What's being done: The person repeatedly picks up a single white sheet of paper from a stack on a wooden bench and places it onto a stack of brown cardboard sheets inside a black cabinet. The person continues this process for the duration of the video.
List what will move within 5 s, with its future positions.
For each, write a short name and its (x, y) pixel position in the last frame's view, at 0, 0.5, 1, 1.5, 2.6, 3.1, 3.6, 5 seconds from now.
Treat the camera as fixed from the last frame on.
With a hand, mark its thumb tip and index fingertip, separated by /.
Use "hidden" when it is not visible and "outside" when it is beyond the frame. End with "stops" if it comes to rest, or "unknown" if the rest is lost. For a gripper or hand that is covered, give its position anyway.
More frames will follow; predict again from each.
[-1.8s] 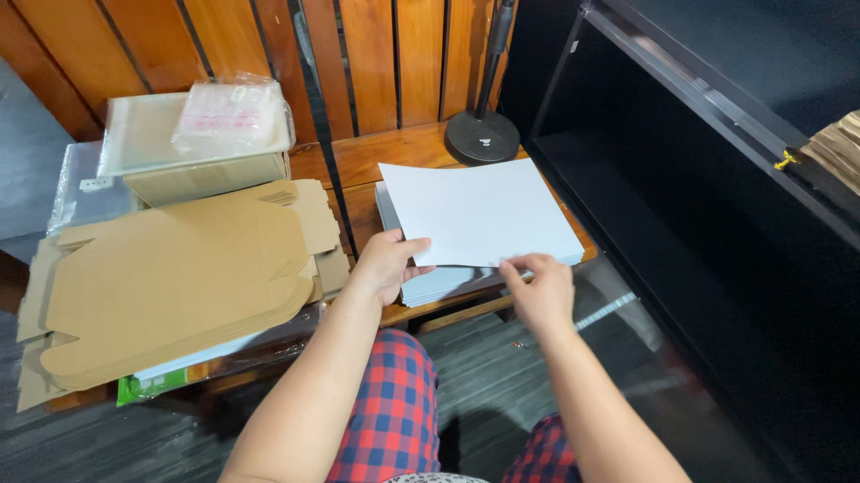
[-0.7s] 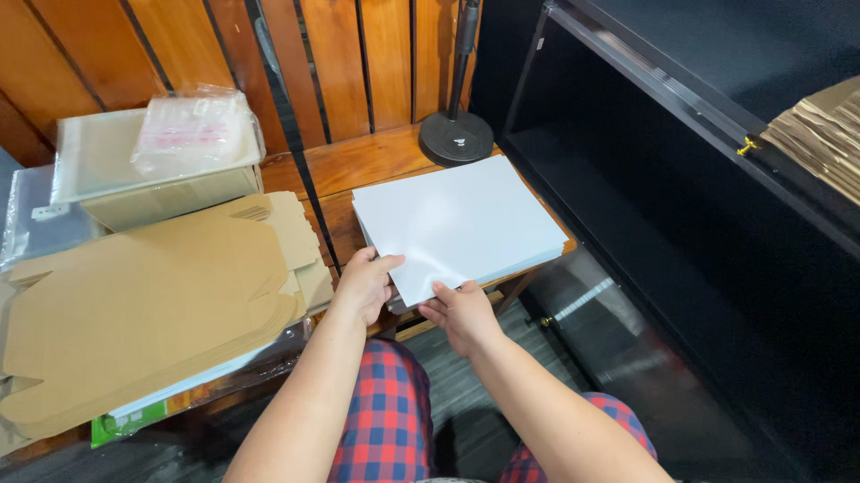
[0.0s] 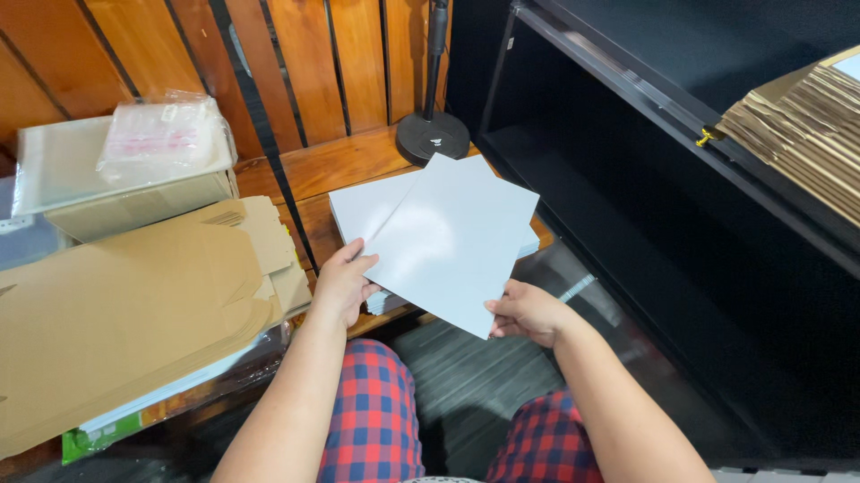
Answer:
white paper sheet: (451, 241) (465, 240) (478, 236) (479, 233) (508, 152) (683, 38) outside outside
left hand: (377, 255)/(358, 241) (393, 270)/(384, 253) (425, 284)/(412, 265) (437, 284)/(424, 264) (456, 224)/(444, 161) (599, 86)/(593, 32) outside outside
right hand: (482, 306)/(483, 298) (521, 294)/(524, 282) (544, 283)/(545, 276) (549, 291)/(546, 275) (607, 234)/(615, 197) outside outside outside

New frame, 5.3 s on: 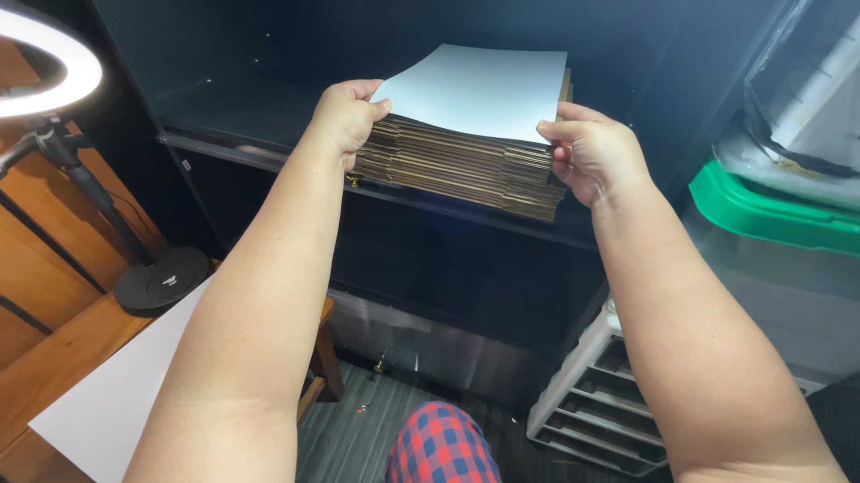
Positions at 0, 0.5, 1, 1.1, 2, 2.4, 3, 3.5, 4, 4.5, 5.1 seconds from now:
white paper sheet: (121, 386) (121, 386) (121, 386) (121, 386) (121, 386) (121, 386) (121, 386) (121, 386) (121, 386) (121, 386) (108, 400)
left hand: (388, 103)/(384, 83) (389, 108)/(377, 91) (395, 119)/(386, 100) (390, 120)/(388, 104) (309, 252)/(297, 224) (188, 393)/(174, 379) (183, 411)/(172, 397) (171, 419)/(162, 406) (162, 413)/(159, 401) (24, 417)/(30, 411) (23, 434)/(2, 439)
right hand: (539, 127)/(553, 108) (533, 127)/(547, 119) (522, 141)/(547, 122) (522, 147)/(537, 134) (518, 181)/(526, 163) (368, 269)/(363, 261) (226, 380)/(222, 364) (196, 430)/(193, 391) (193, 445)/(193, 393) (195, 441)/(198, 391) (191, 427)/(197, 385)

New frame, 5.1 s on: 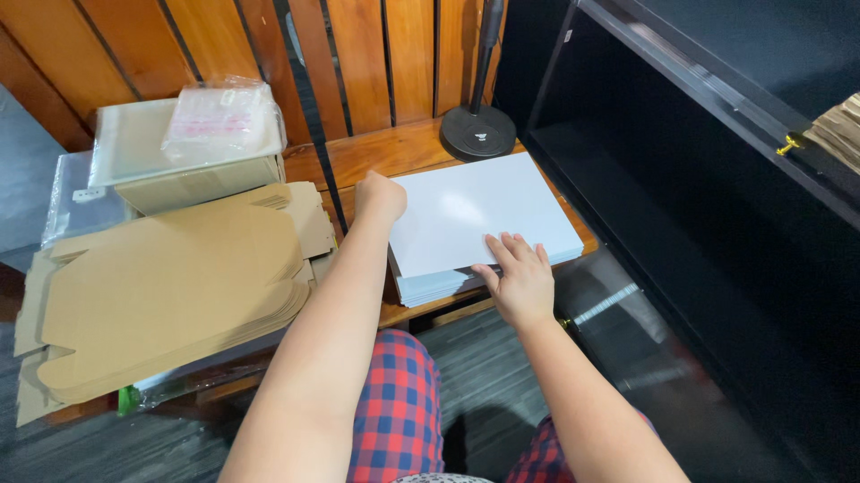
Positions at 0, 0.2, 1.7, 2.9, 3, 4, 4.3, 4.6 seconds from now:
white paper sheet: (476, 213) (472, 208) (469, 221) (484, 234) (486, 234) (509, 222) (513, 221) (518, 219)
left hand: (392, 194)/(377, 188) (392, 197)/(370, 196) (405, 232)/(403, 232) (400, 244)/(391, 234) (403, 247)/(393, 240) (438, 269)/(432, 268) (454, 265)/(448, 266) (463, 262)/(445, 245)
right hand: (472, 267)/(489, 239) (475, 260)/(490, 235) (435, 275)/(438, 291) (502, 305)/(504, 313) (507, 303)/(510, 313) (565, 274)/(565, 282) (572, 273)/(573, 278) (575, 277)/(573, 270)

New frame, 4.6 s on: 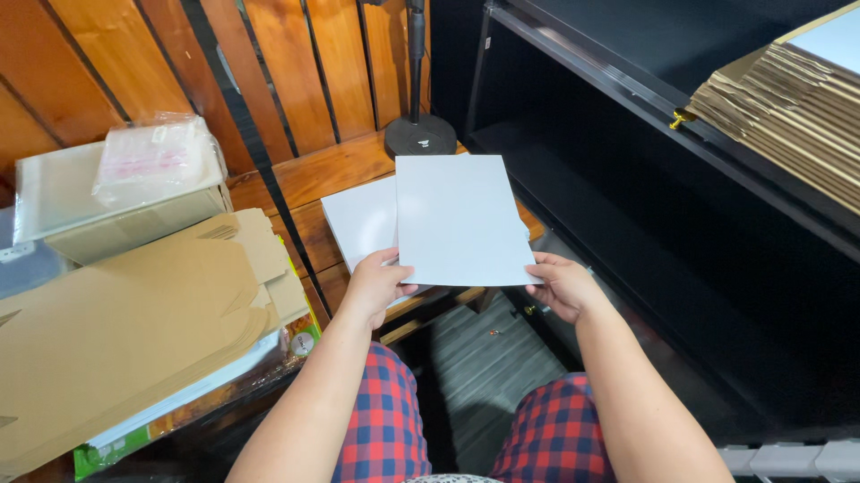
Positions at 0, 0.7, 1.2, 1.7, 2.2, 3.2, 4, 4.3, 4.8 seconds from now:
white paper sheet: (461, 219) (475, 162) (602, 41) outside outside outside stops
left hand: (415, 267)/(397, 253) (416, 217)/(394, 178) (530, 97)/(493, 29) (784, 38)/outside outside outside (847, 54)/(847, 39) (821, 57)/(840, 47) (823, 60)/(840, 52)
right hand: (523, 266)/(522, 260) (562, 227)/(565, 193) (747, 146)/(760, 99) outside outside outside outside outside outside

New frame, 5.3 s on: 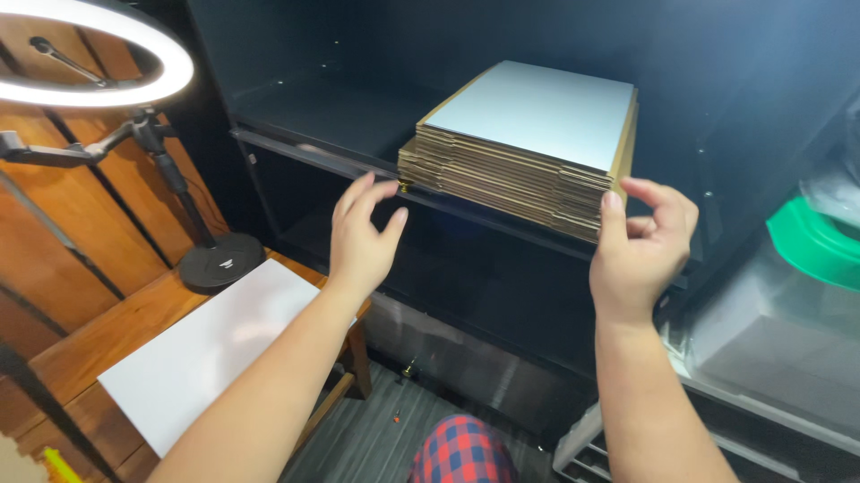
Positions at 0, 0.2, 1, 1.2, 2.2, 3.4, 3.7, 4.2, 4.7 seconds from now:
white paper sheet: (215, 352) (215, 352) (215, 352) (215, 352) (215, 352) (215, 352) (215, 352) outside outside
left hand: (402, 212)/(394, 188) (311, 307)/(301, 289) (200, 423)/(202, 415) (204, 425)/(197, 415) (181, 415)/(187, 408) (85, 398)/(105, 380) (84, 396)/(102, 377) (100, 390)/(96, 388) (129, 437)/(131, 435)
right hand: (617, 195)/(630, 182) (536, 237)/(541, 232) (283, 368)/(282, 353) (257, 392)/(259, 364) (252, 397)/(253, 361) stops

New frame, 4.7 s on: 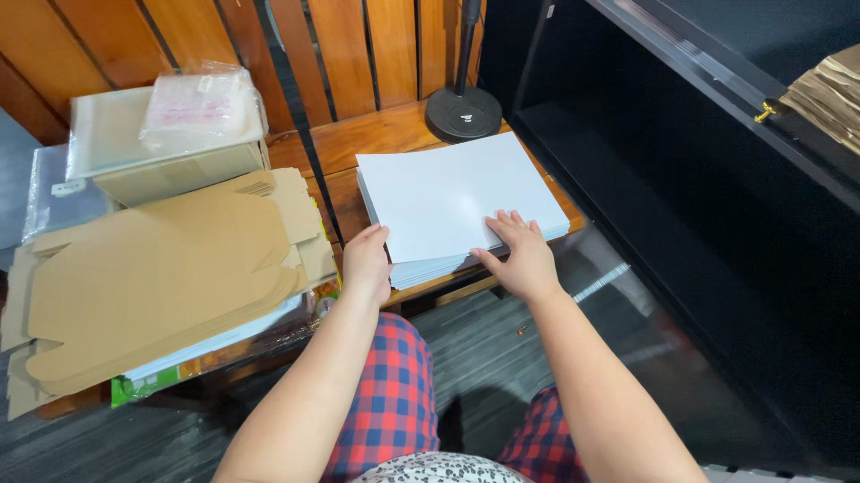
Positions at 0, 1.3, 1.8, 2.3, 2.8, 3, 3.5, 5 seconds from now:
white paper sheet: (458, 197) (462, 197) (461, 207) (488, 213) (504, 212) (507, 212) (508, 209) outside
left hand: (386, 227)/(380, 226) (392, 232)/(392, 228) (388, 230)/(359, 225) (402, 238)/(384, 218) (440, 272)/(425, 241) (445, 276)/(434, 246) (455, 263)/(445, 242) (698, 45)/outside
right hand: (474, 252)/(486, 221) (410, 247)/(424, 253) (436, 276)/(446, 272) (526, 288)/(526, 275) (563, 278)/(560, 260) (568, 272)/(564, 260) (572, 274)/(571, 262) outside

